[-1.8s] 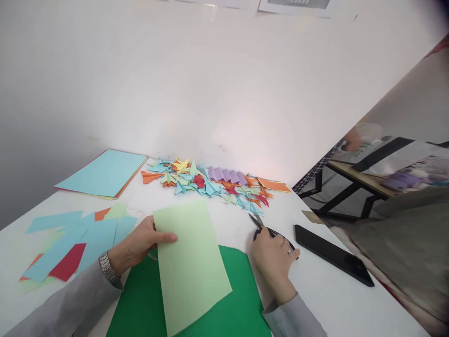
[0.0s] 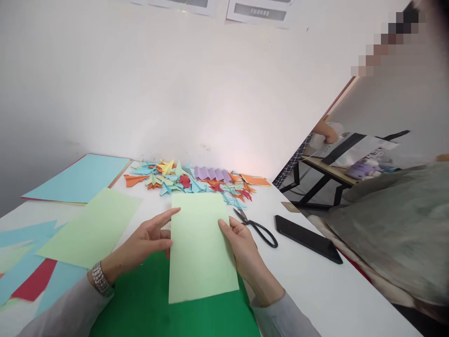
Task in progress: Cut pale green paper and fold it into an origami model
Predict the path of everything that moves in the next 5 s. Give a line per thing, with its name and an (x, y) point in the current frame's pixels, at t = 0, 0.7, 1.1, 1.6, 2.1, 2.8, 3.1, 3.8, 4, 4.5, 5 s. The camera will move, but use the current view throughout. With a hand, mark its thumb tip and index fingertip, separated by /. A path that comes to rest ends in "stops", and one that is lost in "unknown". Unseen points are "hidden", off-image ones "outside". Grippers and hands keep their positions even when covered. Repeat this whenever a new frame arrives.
pale green paper sheet: (202, 244) (186, 234) (186, 223) (183, 234) (187, 232) (190, 233) (190, 237) (184, 252) (186, 252) (187, 241) (188, 236)
left hand: (173, 237)/(181, 213) (169, 232)/(175, 229) (172, 230)/(180, 233) (159, 245)/(167, 253) (161, 237)/(157, 251) (180, 246)/(189, 235) (172, 251)/(183, 245) (175, 263)/(177, 253) (171, 262)/(177, 251) (181, 248)/(179, 237) (184, 249)/(193, 240)
right hand: (218, 219)/(213, 215) (205, 236)/(201, 225) (205, 229)/(201, 235) (203, 238)/(201, 244) (207, 227)/(209, 228) (211, 230)/(209, 230) (212, 232)/(208, 232) (209, 247)/(204, 244) (210, 249)/(206, 245) (206, 233)/(206, 234) (212, 225)/(210, 217)

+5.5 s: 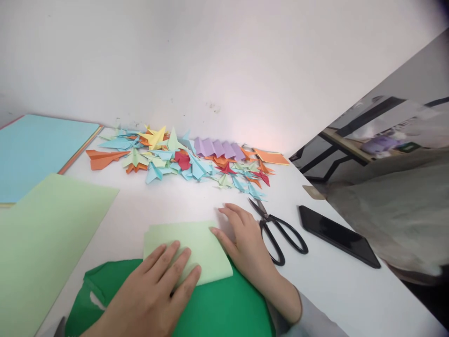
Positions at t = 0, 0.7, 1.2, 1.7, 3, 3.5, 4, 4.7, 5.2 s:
left hand: (181, 288)/(200, 269) (185, 282)/(197, 266) (186, 274)/(192, 265) (187, 273)/(192, 263) (189, 274)/(190, 259) (186, 278)/(193, 261) (178, 276)/(196, 263) (178, 275)/(195, 262) (185, 277)/(193, 261)
right hand: (218, 228)/(219, 213) (222, 260)/(212, 241) (203, 282)/(195, 240) (203, 281)/(195, 240) (208, 272)/(201, 238) (219, 249)/(215, 239) (222, 250)/(213, 247) (222, 247)/(214, 243) (211, 257)/(207, 232)

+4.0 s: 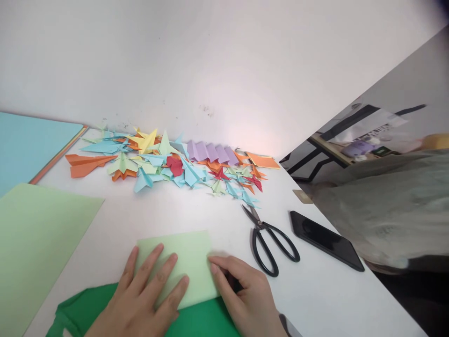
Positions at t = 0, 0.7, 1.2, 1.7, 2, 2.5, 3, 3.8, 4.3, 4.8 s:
pale green paper sheet: (177, 270) (177, 268) (179, 270) (174, 271) (174, 274) (173, 282) (172, 289) (171, 277) (173, 280) (164, 289)
left hand: (169, 297)/(188, 282) (168, 296)/(187, 280) (176, 298)/(185, 279) (177, 316)/(185, 280) outside/(186, 286) outside/(195, 316) outside/(193, 312) outside/(191, 309) outside/(166, 323) outside/(132, 335)
right hand: (216, 266)/(206, 262) (215, 263)/(207, 258) (204, 275)/(199, 246) (200, 275)/(195, 249) (202, 268)/(195, 251) (200, 264)/(195, 257) outside/(180, 329) outside/(185, 321) (210, 318)/(215, 334) (201, 324)/(195, 303)

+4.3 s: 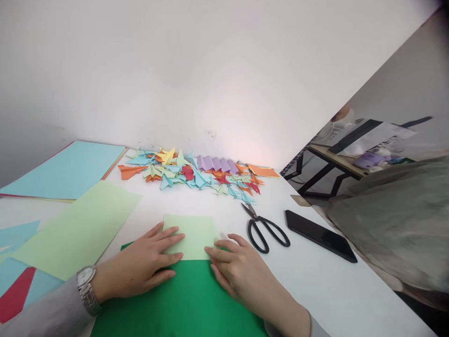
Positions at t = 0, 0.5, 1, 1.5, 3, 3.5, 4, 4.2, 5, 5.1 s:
pale green paper sheet: (190, 237) (184, 240) (180, 240) (191, 223) (191, 223) (207, 212) (184, 226) (178, 215) (199, 220) (202, 219)
left hand: (173, 271)/(186, 260) (158, 264)/(166, 264) (137, 267)/(146, 269) (181, 236)/(184, 239) (187, 237)/(190, 234) (168, 215)/(174, 212) (185, 238)/(193, 236) (170, 222)/(181, 220) (165, 212)/(172, 212) (161, 206)/(168, 205)
right hand: (214, 260)/(218, 273) (208, 260)/(204, 251) (198, 264)/(196, 258) (195, 242)/(193, 242) (204, 237)/(193, 234) (223, 225)/(212, 221) (205, 240)/(196, 237) (221, 227)/(213, 226) (223, 229)/(210, 225) (226, 228)/(212, 223)

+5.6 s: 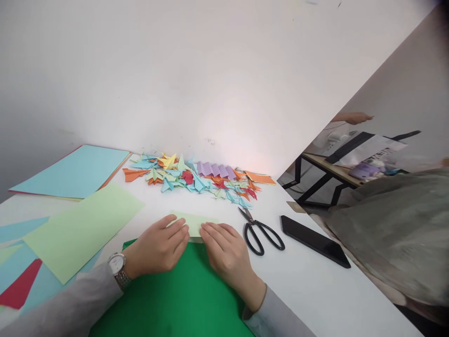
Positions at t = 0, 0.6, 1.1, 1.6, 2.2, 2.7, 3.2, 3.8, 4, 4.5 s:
pale green paper sheet: (193, 224) (194, 224) (193, 215) (197, 226) (196, 233) (203, 273) (203, 231) (192, 220) (188, 224) (167, 205)
left hand: (186, 243)/(192, 238) (180, 225)/(184, 225) (177, 207)/(178, 217) (185, 219)/(189, 219) (184, 223)/(188, 224) (189, 235)/(193, 223) (186, 226)/(188, 223) (190, 220)/(196, 214) (190, 224)/(195, 218) (172, 210)/(176, 204)
right hand: (207, 238)/(196, 233) (208, 235)/(199, 233) (225, 217)/(219, 221) (208, 230)/(200, 229) (214, 223)/(211, 232) (200, 242)/(196, 256) (232, 213)/(212, 214) (207, 230)/(206, 231) (203, 231)/(200, 236) (252, 233)/(251, 218)

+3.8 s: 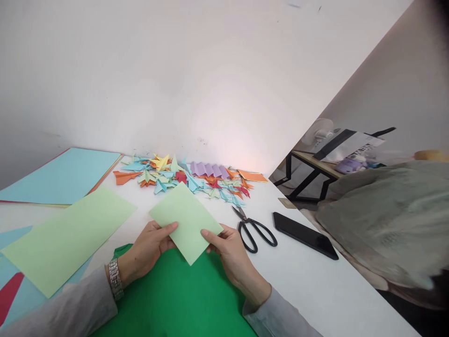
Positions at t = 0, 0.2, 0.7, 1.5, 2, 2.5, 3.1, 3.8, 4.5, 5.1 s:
black-handled scissors: (251, 227) (251, 227) (252, 225) (225, 224) (212, 248) (214, 247) (217, 247) (212, 249) (205, 260) (210, 255)
pale green paper sheet: (186, 222) (181, 226) (160, 208) (157, 205) (157, 205) (160, 207) (165, 210) (167, 215) (164, 212) (167, 216)
left hand: (184, 222)/(189, 216) (184, 226)/(188, 219) (165, 213)/(169, 206) (161, 208)/(164, 200) (161, 208)/(163, 199) (162, 209)/(165, 200) (169, 213)/(169, 201) (166, 213)/(174, 205) (173, 213)/(175, 208) (178, 219)/(178, 210)
right hand: (201, 231)/(200, 232) (196, 233)/(195, 238) (246, 231)/(244, 217) (227, 226)/(214, 217) (222, 224)/(195, 237) (224, 224)/(196, 234) (223, 222)/(200, 228) (218, 227)/(199, 229) (225, 230)/(178, 244) (230, 231)/(195, 252)

